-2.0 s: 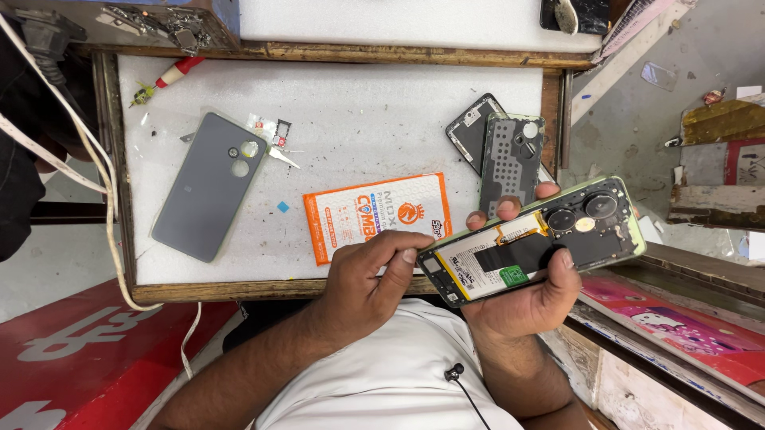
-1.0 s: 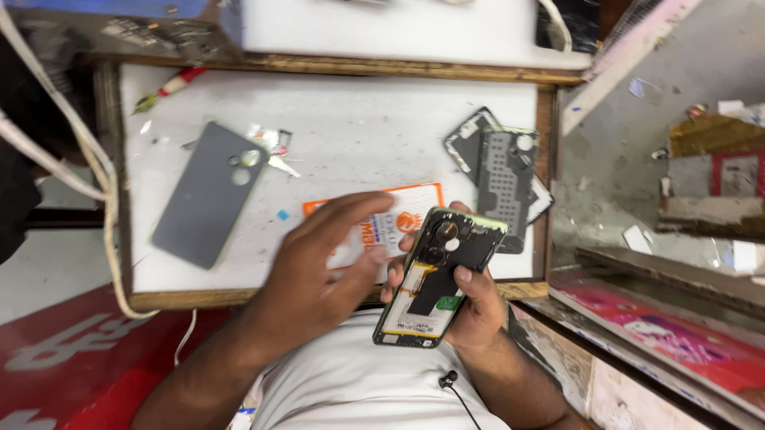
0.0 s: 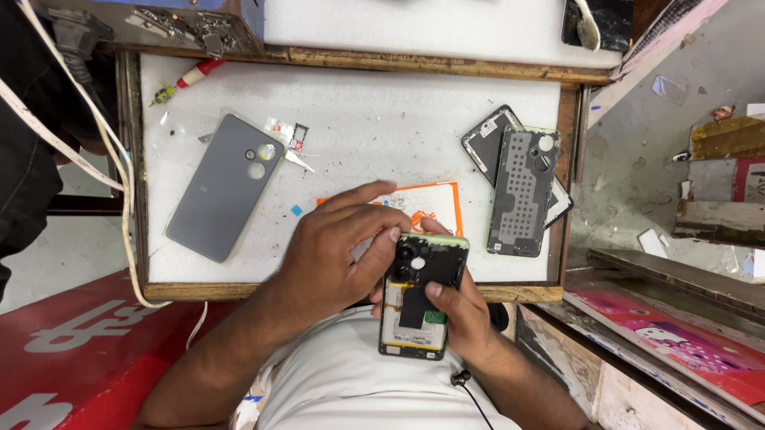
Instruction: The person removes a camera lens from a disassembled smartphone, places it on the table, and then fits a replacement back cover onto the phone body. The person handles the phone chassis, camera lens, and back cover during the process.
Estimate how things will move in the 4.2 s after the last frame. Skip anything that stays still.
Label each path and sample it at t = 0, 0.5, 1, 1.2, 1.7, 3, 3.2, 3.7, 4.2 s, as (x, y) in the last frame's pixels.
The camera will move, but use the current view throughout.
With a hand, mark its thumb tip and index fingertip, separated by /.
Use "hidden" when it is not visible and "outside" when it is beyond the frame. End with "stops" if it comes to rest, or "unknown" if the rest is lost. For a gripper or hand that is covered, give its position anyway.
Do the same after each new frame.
opened green smartphone chassis: (422, 295) (426, 317) (425, 319) (424, 317) (424, 321) (426, 253) (424, 257) (427, 274) (435, 265)
black dual camera lens cover: (404, 263) hidden hidden hidden hidden (424, 215) (421, 222) (427, 252) (439, 253)
left hand: (398, 231)/(407, 220) (427, 280)/(441, 263) (419, 280)/(441, 270) (423, 281)/(437, 275) (425, 280)/(440, 277) (205, 92)/(203, 88) (287, 198)/(283, 196) (418, 296)/(430, 266) (439, 297)/(449, 252)
right hand: (431, 286)/(422, 218) (424, 311)/(408, 279) (421, 316)/(401, 283) (421, 315)/(403, 279) (422, 315)/(404, 285) (476, 228)/(448, 189) (472, 232)/(446, 196) (481, 245)/(470, 215) (482, 228)/(472, 211)

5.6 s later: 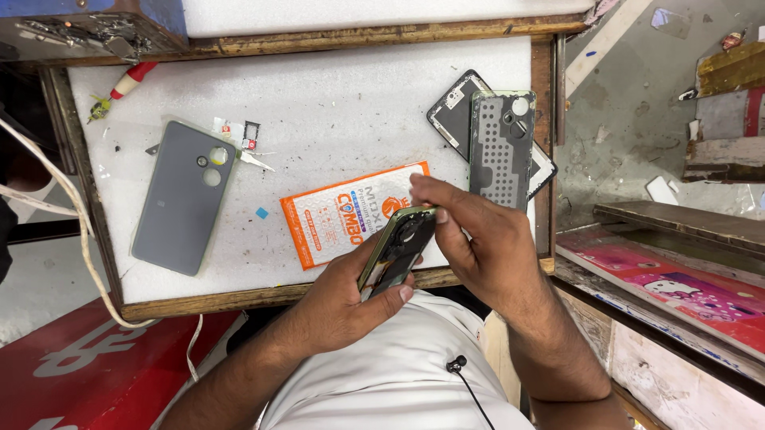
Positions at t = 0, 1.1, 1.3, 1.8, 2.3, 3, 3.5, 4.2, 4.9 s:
opened green smartphone chassis: (397, 253) (363, 226) (334, 219) (374, 246) (375, 251) (379, 257) (382, 267) (381, 267) (386, 272)
black dual camera lens cover: (403, 233) (455, 270) stops
left hand: (410, 291)/(418, 245) (379, 248)/(387, 211) (353, 246)/(356, 200) (384, 278)/(395, 231) (391, 291)/(401, 245) (391, 300)/(405, 256) (392, 303)/(409, 259) (391, 307)/(407, 260) (392, 311)/(410, 256)
right hand: (440, 209)/(427, 186) (430, 184)/(428, 175) (512, 179)/(497, 190) (462, 204)/(456, 162) (413, 207)/(399, 184) (415, 217)/(404, 194) (410, 219)/(401, 194) (429, 223)/(412, 199) (444, 237)/(416, 206)

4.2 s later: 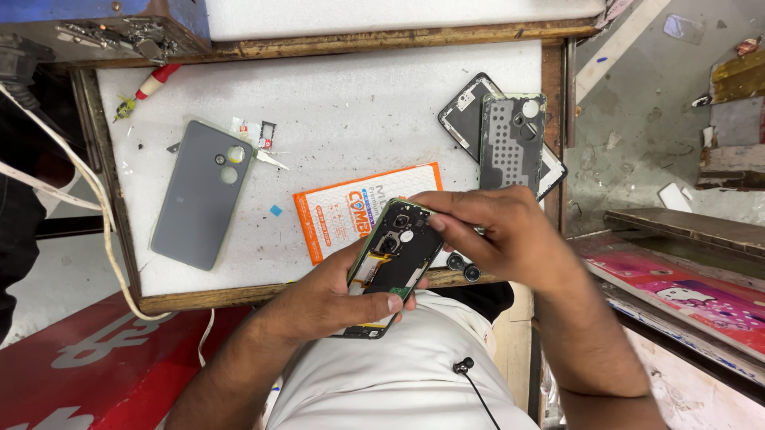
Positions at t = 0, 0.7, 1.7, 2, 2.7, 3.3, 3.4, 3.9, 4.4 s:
opened green smartphone chassis: (388, 265) (393, 271) (393, 267) (396, 271) (407, 262) (398, 263) stops
right hand: (436, 222)/(420, 199) (451, 236)/(423, 205) (431, 225)/(426, 204) (443, 230)/(429, 209) (458, 236)/(434, 210) (453, 235)/(425, 206) (443, 229)/(425, 205) (446, 227)/(426, 206) (452, 230)/(426, 206)

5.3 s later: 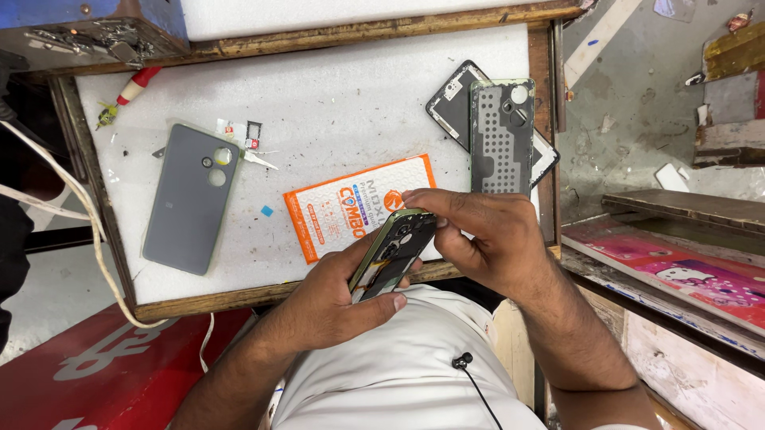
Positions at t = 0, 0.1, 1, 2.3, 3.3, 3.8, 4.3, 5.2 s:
opened green smartphone chassis: (393, 256) (393, 256) (395, 255) (390, 251) (372, 231) (387, 246) stops
left hand: (400, 303)/(412, 254) (400, 302)/(412, 257) (398, 303)/(410, 248) (395, 299)/(407, 242) (390, 269)/(393, 218) (399, 291)/(407, 237) (399, 294)/(412, 244) (399, 295)/(412, 250)
right hand: (442, 221)/(416, 197) (449, 222)/(417, 197) (443, 217)/(422, 201) (441, 210)/(426, 193) (466, 217)/(469, 214) (427, 205)/(416, 175) (429, 207)/(423, 185) (433, 210)/(431, 193)

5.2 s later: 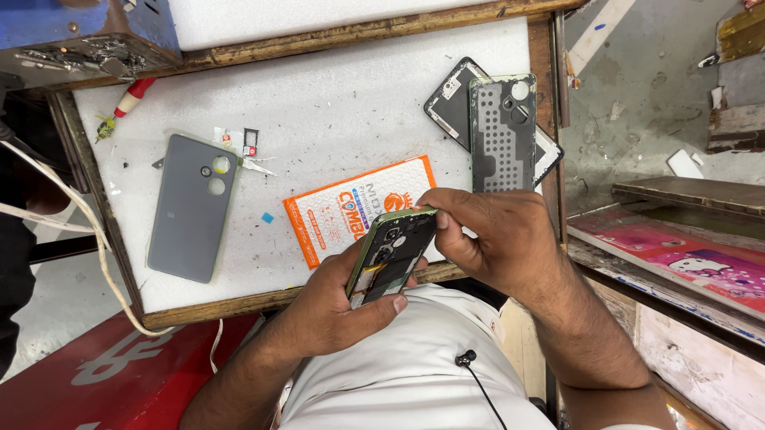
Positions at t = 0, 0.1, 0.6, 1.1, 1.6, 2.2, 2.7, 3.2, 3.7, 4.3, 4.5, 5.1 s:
opened green smartphone chassis: (391, 256) (392, 256) (393, 256) (383, 252) (399, 266) (398, 272) (411, 273) (388, 268) (387, 276) stops
gray phone back cover: (194, 208) (194, 208) (194, 208) (194, 208) (194, 208) (194, 208) (194, 208) (194, 208) (194, 208) (186, 211) (152, 244) (162, 244)
left hand: (401, 303)/(413, 256) (401, 303)/(413, 254) (401, 302)/(414, 255) (392, 298)/(404, 242) (406, 311)/(420, 248) (398, 319)/(418, 262) (404, 282)/(429, 250) (150, 154)/(133, 137) (44, 94)/(11, 81) (223, 244)/(137, 175) (201, 257)/(104, 205) (204, 194)/(181, 180)
right hand: (432, 217)/(429, 199) (433, 217)/(430, 196) (434, 219)/(431, 199) (464, 206)/(471, 196) (445, 224)/(439, 205) (452, 242)/(442, 218) (447, 253)/(425, 169) (414, 232)/(392, 186) (407, 247)/(381, 202) (390, 241)/(380, 177) (399, 236)/(379, 186) (394, 240)/(368, 202)

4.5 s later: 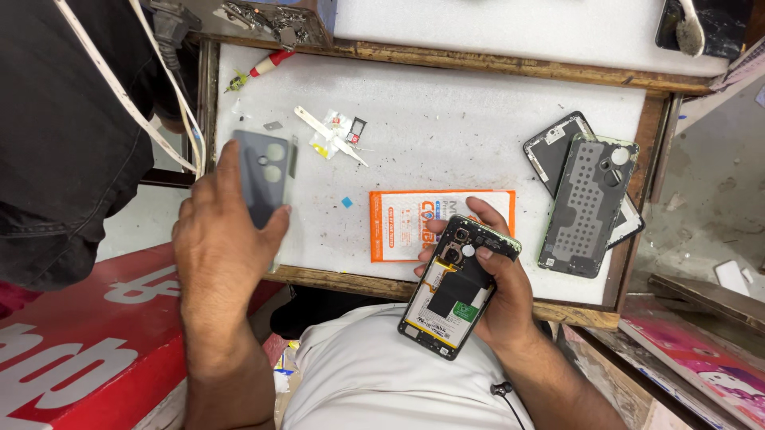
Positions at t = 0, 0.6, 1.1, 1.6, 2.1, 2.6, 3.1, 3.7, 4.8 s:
opened green smartphone chassis: (459, 287) (457, 285) (461, 282) (463, 273) (486, 255) stops
gray phone back cover: (259, 191) (270, 193) (279, 195) stops
small thin metal blade: (293, 161) (298, 154) (303, 148) (391, 190) (503, 244) (507, 262) (509, 268) (522, 282) (518, 279)
left hand: (289, 216)/(231, 145) (307, 161)/(294, 144) (310, 167)/(288, 152) (422, 240)/(421, 233) (489, 255)/(491, 236) (493, 278)/(494, 259) (496, 282)/(494, 266) (506, 290)/(506, 280) (502, 293)/(503, 279)
right hand: (482, 252)/(470, 201) (476, 254)/(457, 213) (480, 269)/(478, 206) (467, 268)/(480, 207) (458, 268)/(483, 214) (463, 272)/(494, 230) (464, 276)/(494, 229) (469, 275)/(493, 232) (465, 272)/(486, 234)

